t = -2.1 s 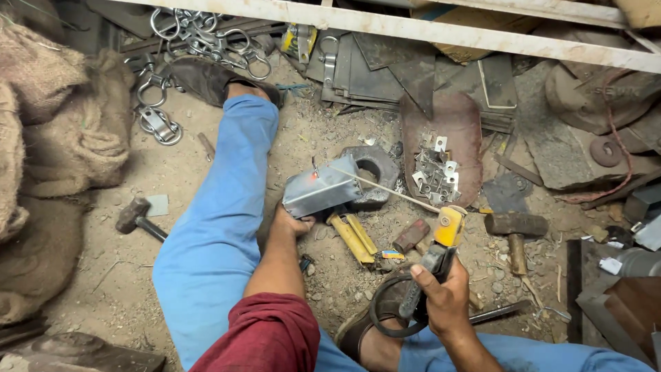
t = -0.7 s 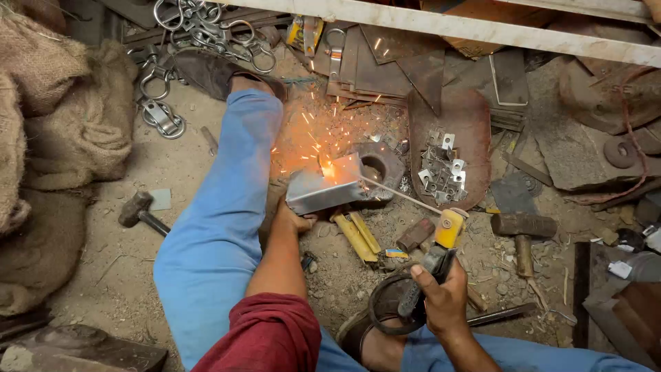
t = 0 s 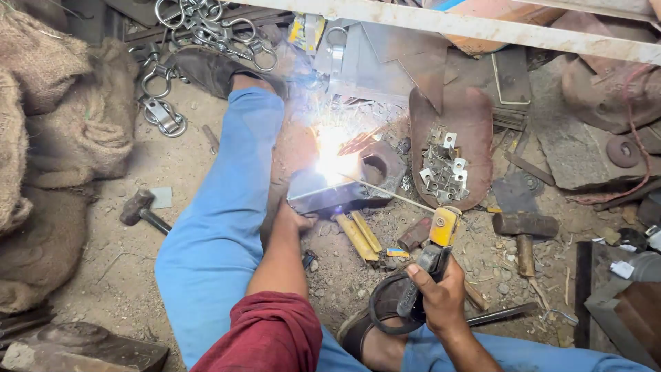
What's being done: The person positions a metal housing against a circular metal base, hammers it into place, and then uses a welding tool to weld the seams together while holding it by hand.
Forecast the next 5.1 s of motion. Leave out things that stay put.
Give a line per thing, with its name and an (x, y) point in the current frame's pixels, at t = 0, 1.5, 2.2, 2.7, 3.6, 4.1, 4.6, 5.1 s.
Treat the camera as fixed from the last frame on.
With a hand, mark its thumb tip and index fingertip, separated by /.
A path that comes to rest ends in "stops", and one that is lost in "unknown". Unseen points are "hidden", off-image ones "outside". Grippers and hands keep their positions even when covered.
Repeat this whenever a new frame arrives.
rectangular metal box housing: (327, 186) (327, 183) (323, 186) (343, 175) (347, 172) (346, 171) (349, 172) (353, 165)
yellow and black welding electrode holder with rod: (437, 251) (443, 248) (447, 249) (454, 262) (444, 257) (444, 257) (473, 262) (476, 265)
left hand: (299, 183)/(303, 190) (298, 185)/(302, 190) (294, 188)/(303, 188) (304, 181)/(319, 174) (309, 173)/(320, 170) (309, 171)/(319, 170) (307, 169)/(321, 166) (319, 160)/(326, 177)
right hand: (412, 267)/(418, 259) (420, 263)/(426, 258) (427, 264)/(433, 255) (425, 276)/(444, 268) (414, 274)/(433, 260) (416, 275)/(434, 264) (441, 274)/(460, 255) (443, 279)/(464, 267)

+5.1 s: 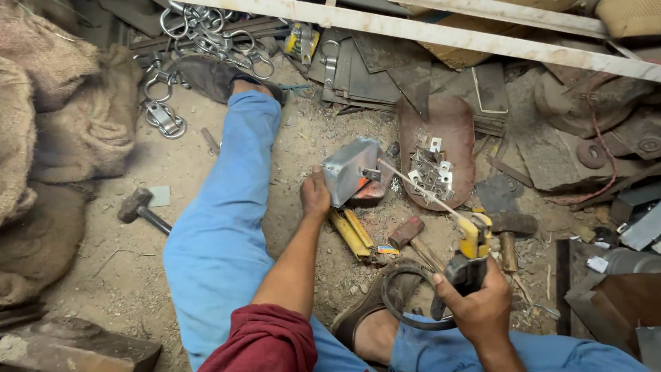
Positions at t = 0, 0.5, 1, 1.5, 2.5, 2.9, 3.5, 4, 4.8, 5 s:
rectangular metal box housing: (351, 172) (354, 174) (355, 178) (358, 178) (358, 177) (358, 177) (359, 178) (358, 176) (361, 155) (373, 166)
yellow and black welding electrode holder with rod: (469, 262) (456, 263) (456, 265) (457, 268) (459, 267) (459, 268) (455, 267) (484, 266) (505, 262) (505, 261)
left hand: (319, 166)/(325, 183) (323, 169)/(332, 186) (327, 173)/(331, 184) (328, 173)/(331, 184) (332, 179)/(335, 182) (327, 171)/(331, 186) (333, 177)/(332, 185) (326, 172)/(330, 188) (315, 143)/(337, 145) (327, 150)/(342, 156)
right hand: (438, 276)/(458, 265) (425, 278)/(447, 266) (426, 282)/(449, 269) (426, 283)/(450, 271) (428, 287)/(446, 276) (428, 283)/(450, 273) (425, 286)/(447, 270) (448, 275)/(473, 267) (468, 266)/(494, 255) (469, 264)/(494, 252)

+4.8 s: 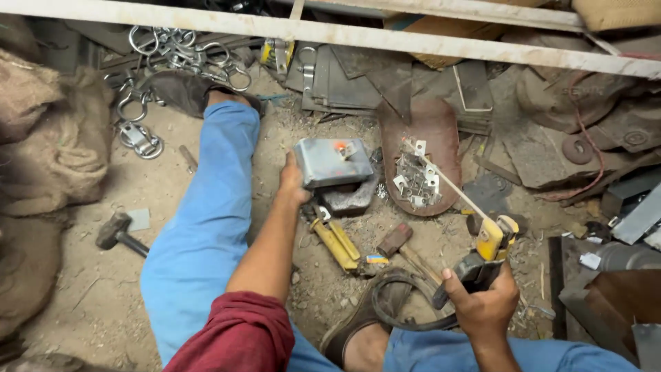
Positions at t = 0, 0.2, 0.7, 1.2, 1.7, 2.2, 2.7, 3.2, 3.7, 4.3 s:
rectangular metal box housing: (334, 162) (348, 172) (340, 168) stops
yellow and black welding electrode holder with rod: (483, 263) (483, 262) (471, 258) (437, 244) (432, 244) (433, 245) (431, 244) (437, 246) (479, 238) (558, 244)
left hand: (290, 151)/(313, 151) (303, 157)/(320, 161) (300, 172)/(299, 169) (423, 277)/(425, 248) (415, 279)/(418, 250) (418, 280)/(421, 251) (418, 280)/(418, 248) (419, 280)/(422, 252) (409, 261)/(413, 241) (407, 189)/(406, 188)
right hand: (447, 270)/(472, 257) (447, 268)/(472, 254) (437, 269)/(461, 255) (410, 255)/(426, 247) (406, 257)/(426, 246) (408, 257)/(424, 251) (405, 258)/(423, 246) (409, 256)/(428, 246) (445, 247)/(464, 240) (512, 246)/(531, 242)

